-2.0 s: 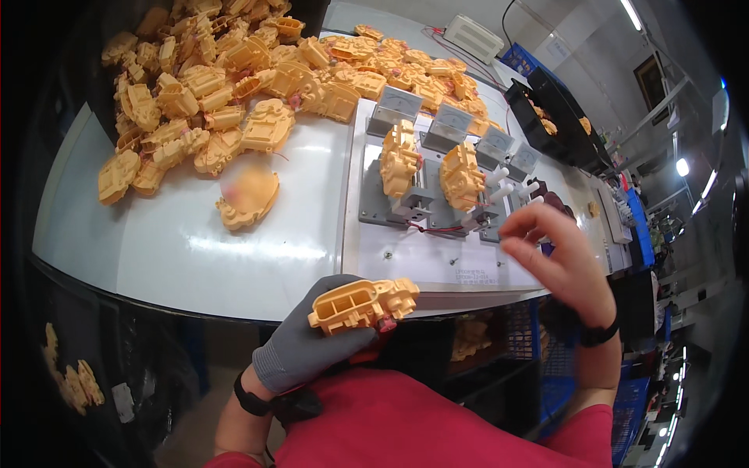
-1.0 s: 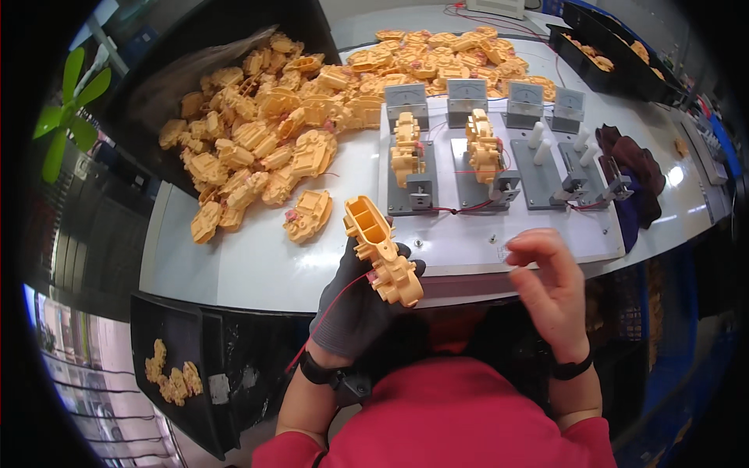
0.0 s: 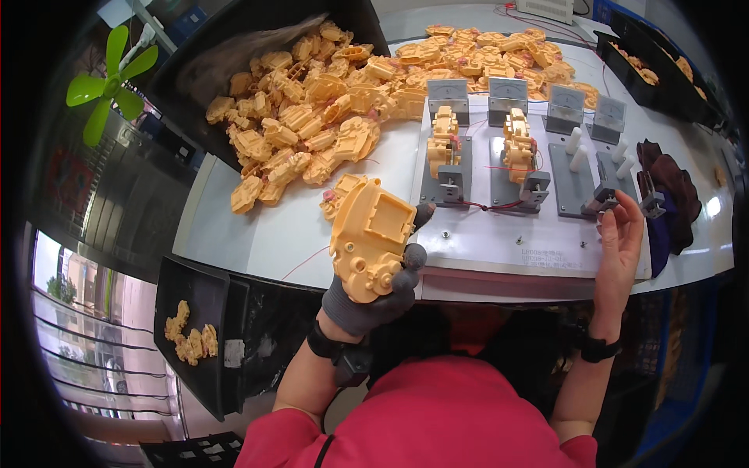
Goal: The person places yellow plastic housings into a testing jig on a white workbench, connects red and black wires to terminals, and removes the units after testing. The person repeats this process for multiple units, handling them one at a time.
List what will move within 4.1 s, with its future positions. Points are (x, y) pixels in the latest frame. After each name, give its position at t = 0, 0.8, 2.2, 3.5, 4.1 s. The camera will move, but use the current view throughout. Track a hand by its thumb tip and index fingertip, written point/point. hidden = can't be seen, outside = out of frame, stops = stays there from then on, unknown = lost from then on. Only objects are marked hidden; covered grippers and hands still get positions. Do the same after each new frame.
yellow plastic gearbox housing: (371, 239) (533, 105) (581, 154) stops
left hand: (369, 223)/(425, 207) (519, 121)/(544, 63) (364, 245)/(366, 219) (388, 255)/(392, 238) (382, 249)/(383, 237)
right hand: (609, 215)/(616, 193) (578, 224)/(590, 211) (580, 248)/(589, 238) (572, 242)/(583, 247) (567, 239)/(577, 243)

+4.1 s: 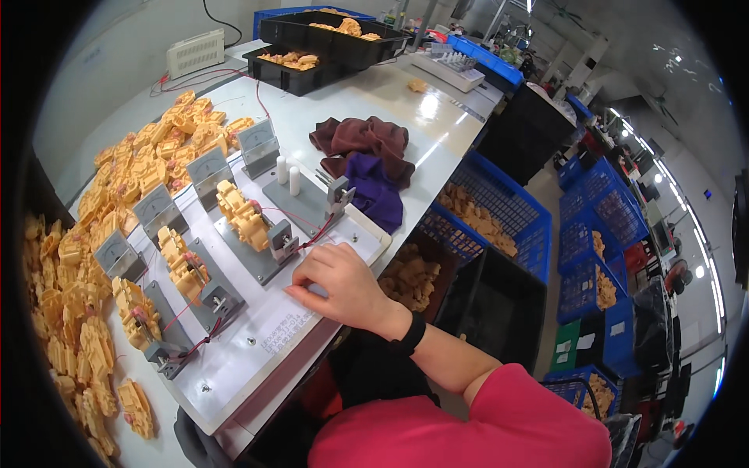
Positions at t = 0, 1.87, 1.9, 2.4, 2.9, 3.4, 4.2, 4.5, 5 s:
left hand: (196, 422)/(188, 410) (206, 421)/(189, 403) (206, 421)/(189, 403) (207, 421)/(189, 404) (206, 419)/(189, 401) (207, 418)/(189, 400) (219, 389)/(207, 379) (217, 388)/(211, 383) (214, 384)/(208, 380)
right hand: (293, 290)/(303, 284) (322, 283)/(319, 272) (322, 282)/(319, 271) (320, 279)/(320, 271) (285, 326)/(276, 313) (272, 335)/(266, 329) (277, 324)/(275, 317) stops

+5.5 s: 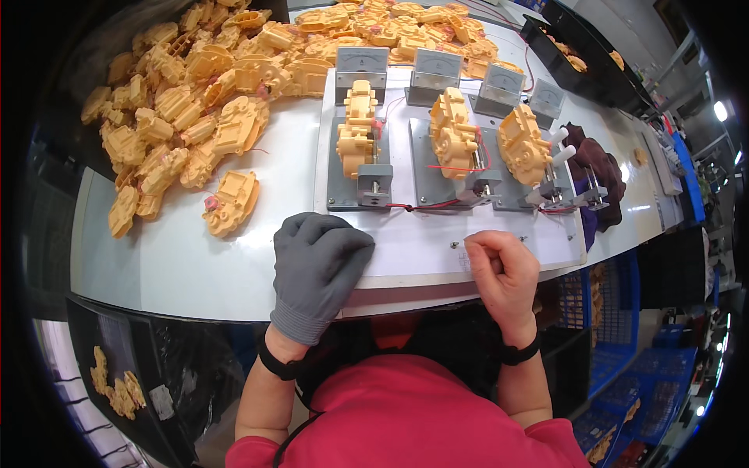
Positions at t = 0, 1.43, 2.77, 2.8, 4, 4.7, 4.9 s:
purple cloth: (586, 213) (586, 213) (586, 213) (586, 213) (613, 244) (618, 255) (615, 249)
left hand: (360, 251)/(360, 242) (336, 249)/(334, 240) (341, 249)/(337, 241) (341, 249)/(337, 240) (343, 248)/(339, 238) (335, 245)/(335, 237) (345, 248)/(339, 238)
right hand: (466, 248)/(472, 245) (453, 244)/(459, 242) (446, 251)/(466, 248) (446, 254)/(466, 249) (635, 240)/(629, 226) (664, 245)/(647, 233) (650, 240)/(641, 230)

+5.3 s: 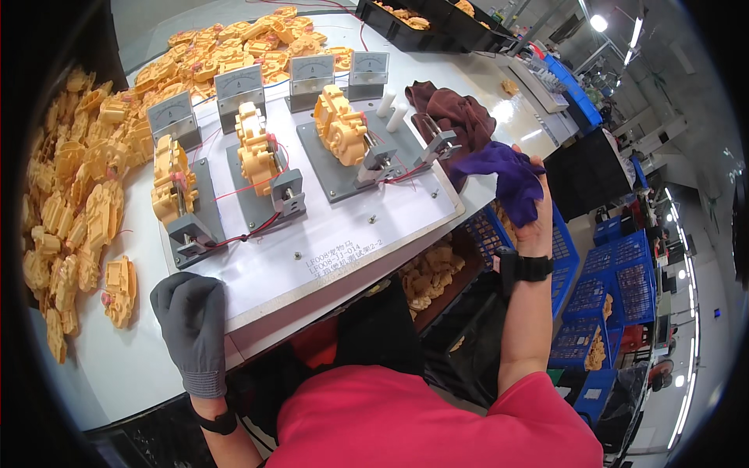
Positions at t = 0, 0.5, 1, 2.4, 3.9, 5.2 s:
purple cloth: (506, 177) (464, 184) (462, 185) (454, 169) (465, 172) (465, 172)
right hand: (523, 171)/(529, 151) (455, 160)/(455, 155) (463, 175)/(458, 164) (456, 165)/(443, 164) (304, 258)/(308, 251) (382, 218)/(384, 214)

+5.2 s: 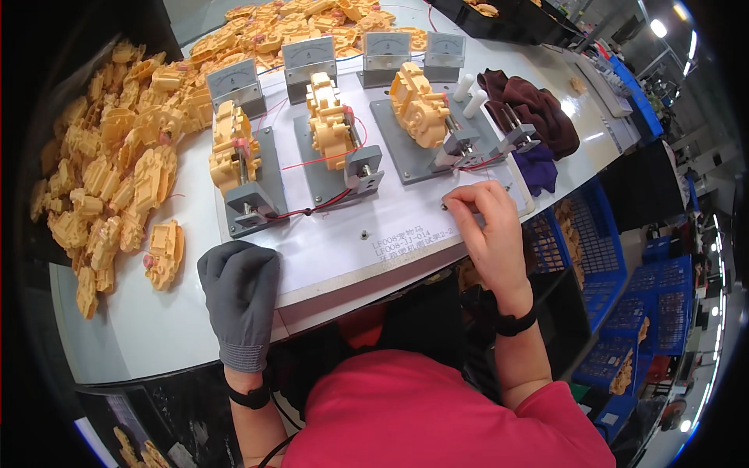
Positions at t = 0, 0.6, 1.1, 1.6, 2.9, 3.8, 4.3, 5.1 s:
right hand: (452, 206)/(455, 202) (449, 210)/(448, 199) (426, 225)/(431, 196) (370, 242)/(370, 227) (361, 241)/(368, 215) (373, 241)/(377, 220) (377, 237)/(377, 218) (369, 235)/(374, 220)

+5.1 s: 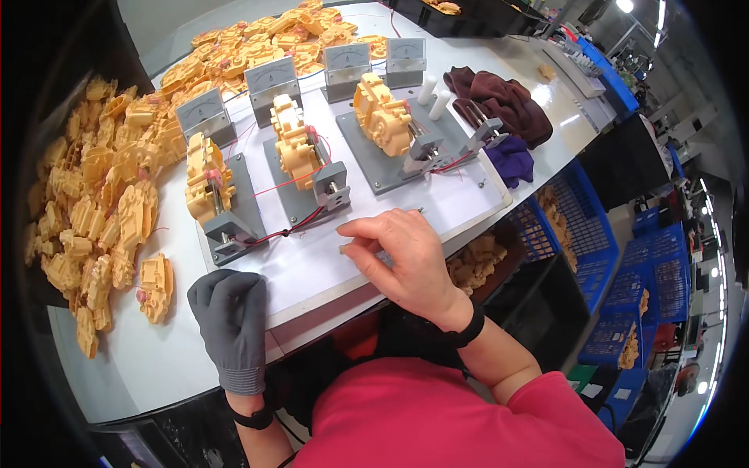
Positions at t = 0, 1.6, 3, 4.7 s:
left hand: (258, 291)/(250, 283) (286, 279)/(272, 272) (297, 270)/(281, 267) (274, 282)/(264, 271)
right hand: (347, 249)/(349, 234) (360, 267)/(342, 267) (365, 234)/(352, 215) (293, 282)/(272, 239)

